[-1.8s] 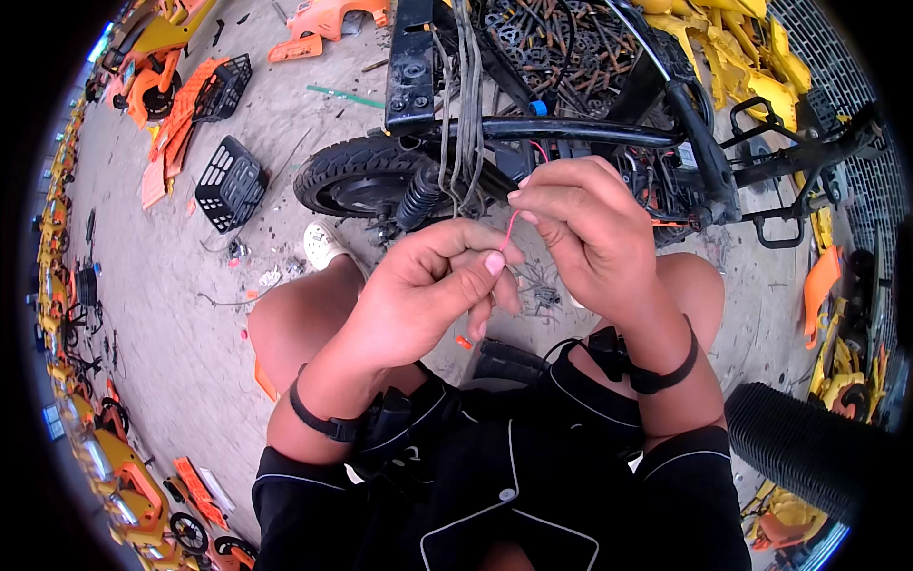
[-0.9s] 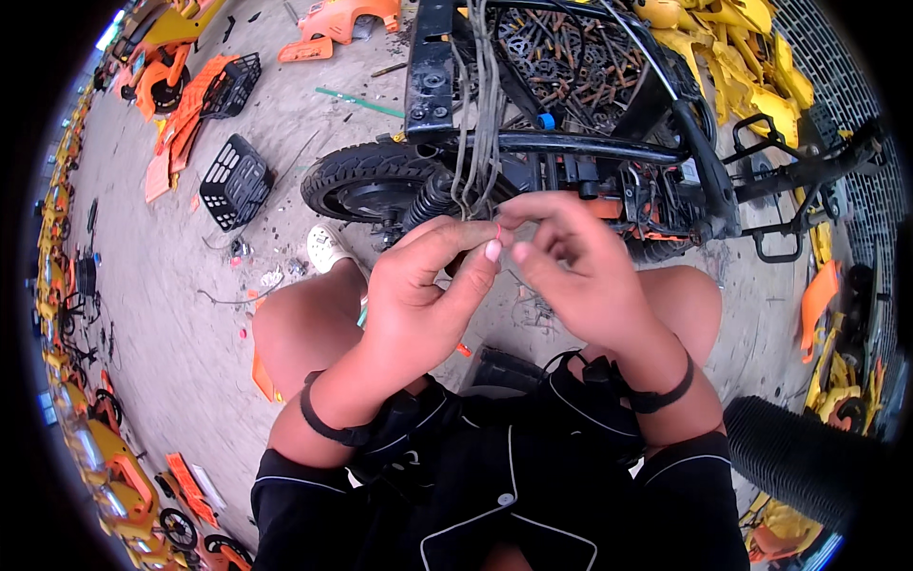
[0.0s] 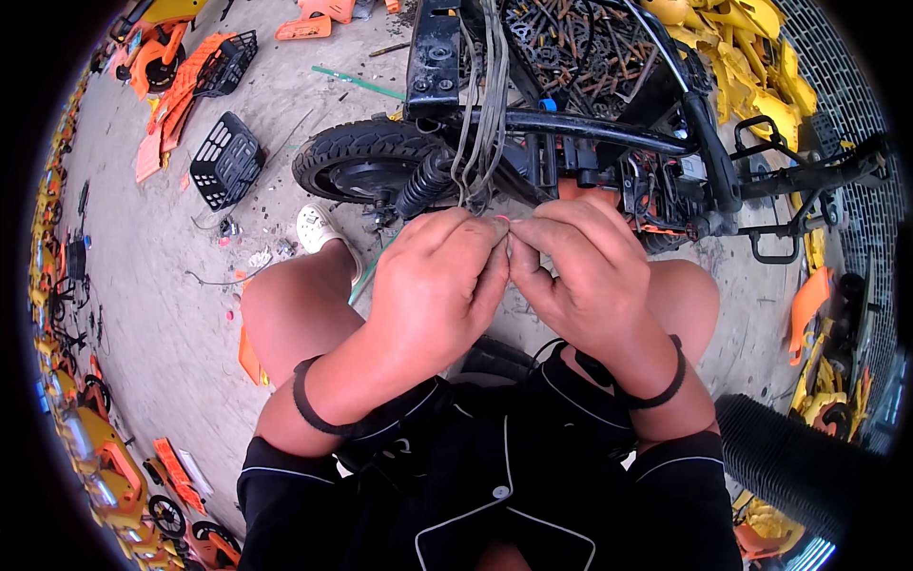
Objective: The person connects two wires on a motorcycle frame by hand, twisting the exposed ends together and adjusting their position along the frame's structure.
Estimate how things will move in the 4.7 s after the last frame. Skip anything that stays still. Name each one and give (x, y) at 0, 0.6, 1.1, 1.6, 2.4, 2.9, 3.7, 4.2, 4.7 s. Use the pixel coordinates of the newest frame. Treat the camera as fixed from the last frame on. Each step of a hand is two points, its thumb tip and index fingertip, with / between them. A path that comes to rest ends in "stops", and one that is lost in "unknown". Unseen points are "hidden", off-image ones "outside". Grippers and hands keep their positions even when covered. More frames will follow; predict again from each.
thin red wire: (504, 220) (509, 227) (522, 240) (519, 223) (515, 238) (525, 250) (522, 235) (509, 238) (507, 214)
left hand: (495, 248)/(502, 228) (496, 266)/(502, 241) (500, 264)/(509, 244) (507, 252)/(508, 231) (496, 271)/(514, 251) (504, 270)/(514, 258) (501, 255)/(513, 249) (493, 240)/(507, 243) (490, 226)/(501, 225)
right hand: (517, 243)/(525, 227) (521, 249)/(533, 237) (532, 255)/(533, 240) (527, 240)/(529, 219) (533, 256)/(542, 252) (540, 260)/(552, 258) (527, 251)/(511, 208) (527, 241)/(519, 234) (523, 224)/(518, 221)

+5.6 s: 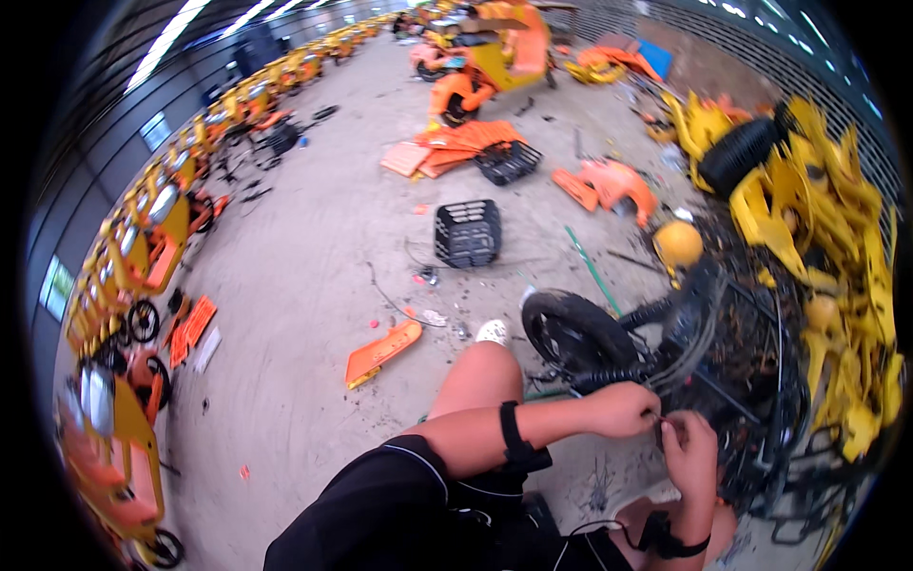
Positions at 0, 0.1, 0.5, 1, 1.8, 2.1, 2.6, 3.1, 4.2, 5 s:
thin red wire: hidden hidden hidden (665, 426) (670, 425) (669, 425) (669, 430) (667, 408) (668, 404) (662, 410)
left hand: (650, 421)/(647, 418) (657, 422)/(654, 420) (673, 424)/(672, 419) (654, 434)/(660, 426) (656, 428)/(671, 420) (648, 428)/(667, 420) (655, 435)/(663, 437) (651, 416)/(658, 419) (652, 418)/(657, 412) (647, 419)/(651, 414)
right hand: (669, 426)/(672, 420) (674, 424)/(678, 418) (687, 420)/(688, 417) (672, 431)/(674, 428) (679, 430)/(683, 431) (678, 428)/(683, 430) (678, 420)/(678, 428) (689, 402)/(697, 394) (661, 419)/(673, 415) (656, 425)/(670, 419)

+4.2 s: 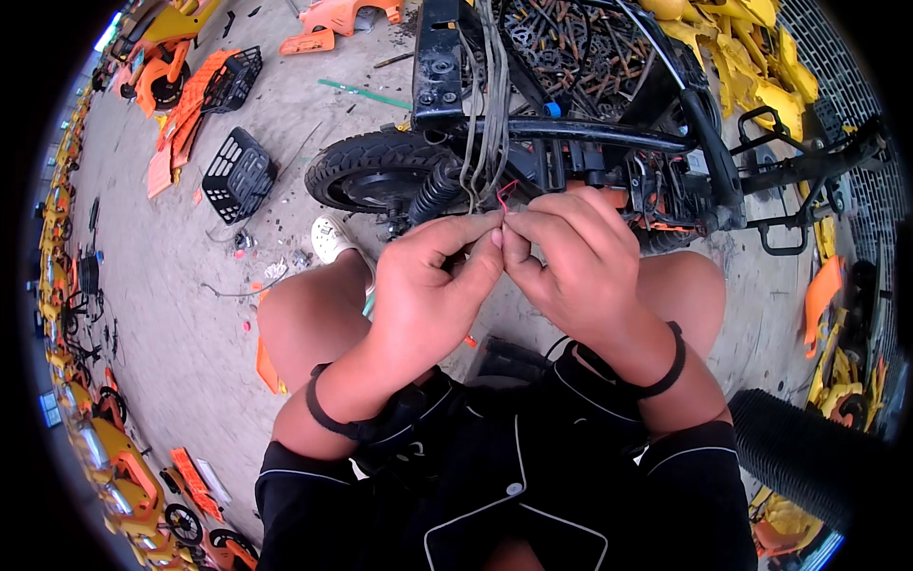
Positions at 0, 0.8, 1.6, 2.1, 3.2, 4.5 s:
thin red wire: (504, 204) (501, 218) (503, 201) (509, 200) (525, 207) (519, 219)
right hand: (508, 233)/(519, 221) (509, 243)/(521, 226) (513, 231)/(518, 205) (512, 235)/(518, 215) (533, 234)/(542, 224) (537, 223)/(531, 207)

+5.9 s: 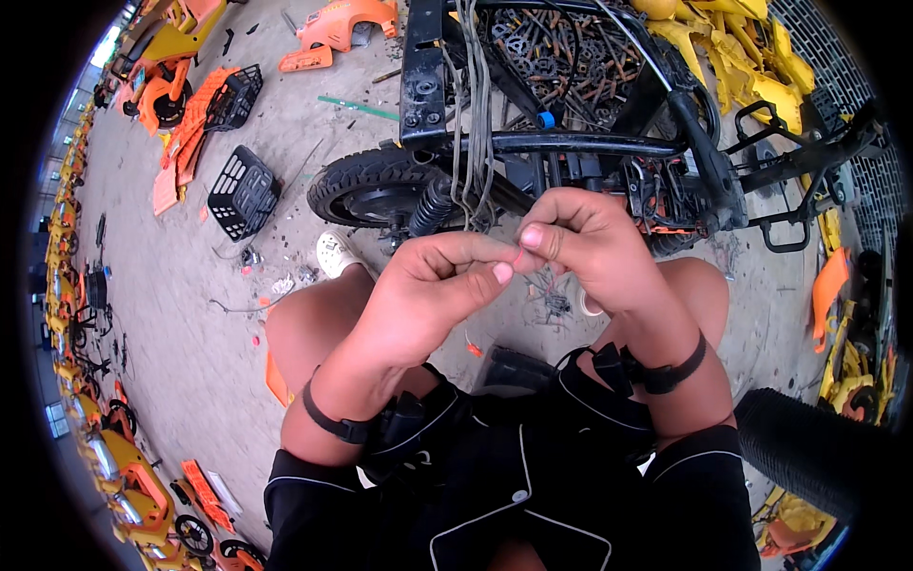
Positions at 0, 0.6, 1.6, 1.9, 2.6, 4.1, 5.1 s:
thin red wire: (519, 257) (500, 226) (498, 329) (493, 332) (493, 344) (472, 352) (469, 344)
left hand: (508, 267)/(527, 258) (495, 242)/(509, 225) (492, 245)/(495, 222) (484, 237)/(497, 223) (489, 253)/(495, 239) (487, 248)/(498, 228) (490, 251)/(508, 222)
right hand: (519, 234)/(521, 240) (492, 245)/(479, 253) (506, 233)/(509, 216) (503, 236)/(502, 216) (503, 246)/(507, 234) (505, 240)/(506, 225) (516, 233)/(515, 215)

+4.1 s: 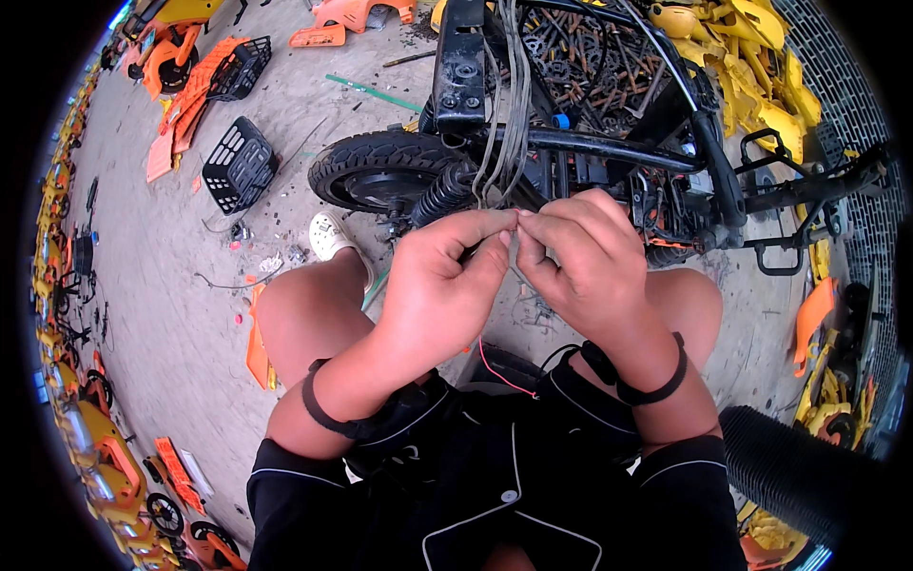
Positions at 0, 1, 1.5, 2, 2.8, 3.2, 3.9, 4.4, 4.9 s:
thin red wire: (481, 347) (478, 338) (463, 327) (520, 220) (528, 216) (529, 214) (549, 217) (557, 236) hidden
left hand: (505, 242)/(516, 222) (508, 245)/(526, 218) (504, 240)/(525, 220) (503, 232)/(528, 231) (503, 234)/(523, 231) (518, 232)/(523, 237) (536, 240)/(550, 236) (544, 259)/(559, 266) (535, 248)/(552, 246)
right hand: (524, 236)/(529, 220) (535, 230)/(539, 211) (539, 233)/(539, 211) (523, 252)/(506, 198) (541, 216)/(534, 212) (544, 215)/(543, 211) (560, 210)/(561, 206) (560, 222)/(561, 219) (550, 219)/(548, 220)

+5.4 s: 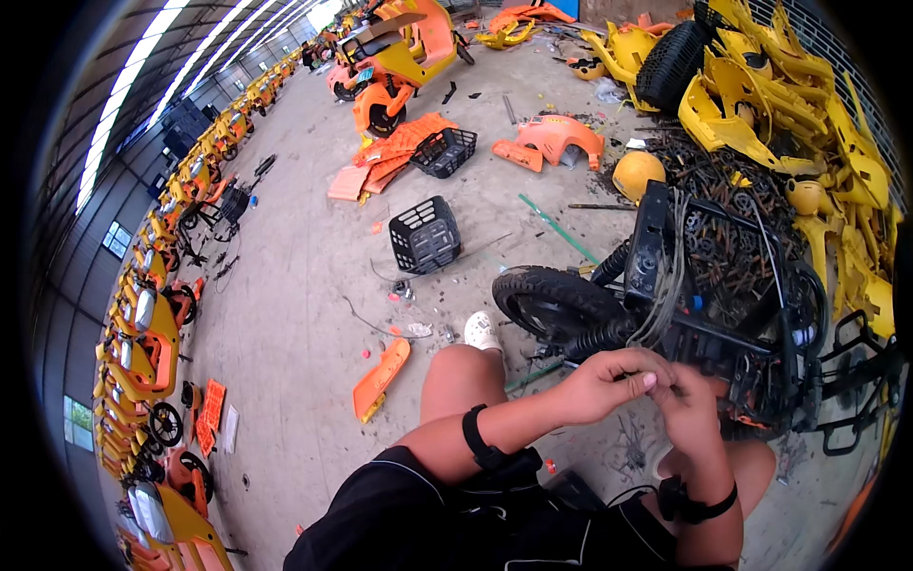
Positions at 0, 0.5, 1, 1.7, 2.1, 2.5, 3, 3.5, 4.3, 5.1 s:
right hand: (647, 383)/(654, 384) (644, 389)/(653, 389) (645, 391)/(650, 387) (644, 392)/(650, 387) (643, 393)/(647, 383) (644, 396)/(646, 384) (644, 397)/(646, 387) (644, 396)/(645, 387) (683, 375)/(682, 360) (658, 378)/(666, 363)

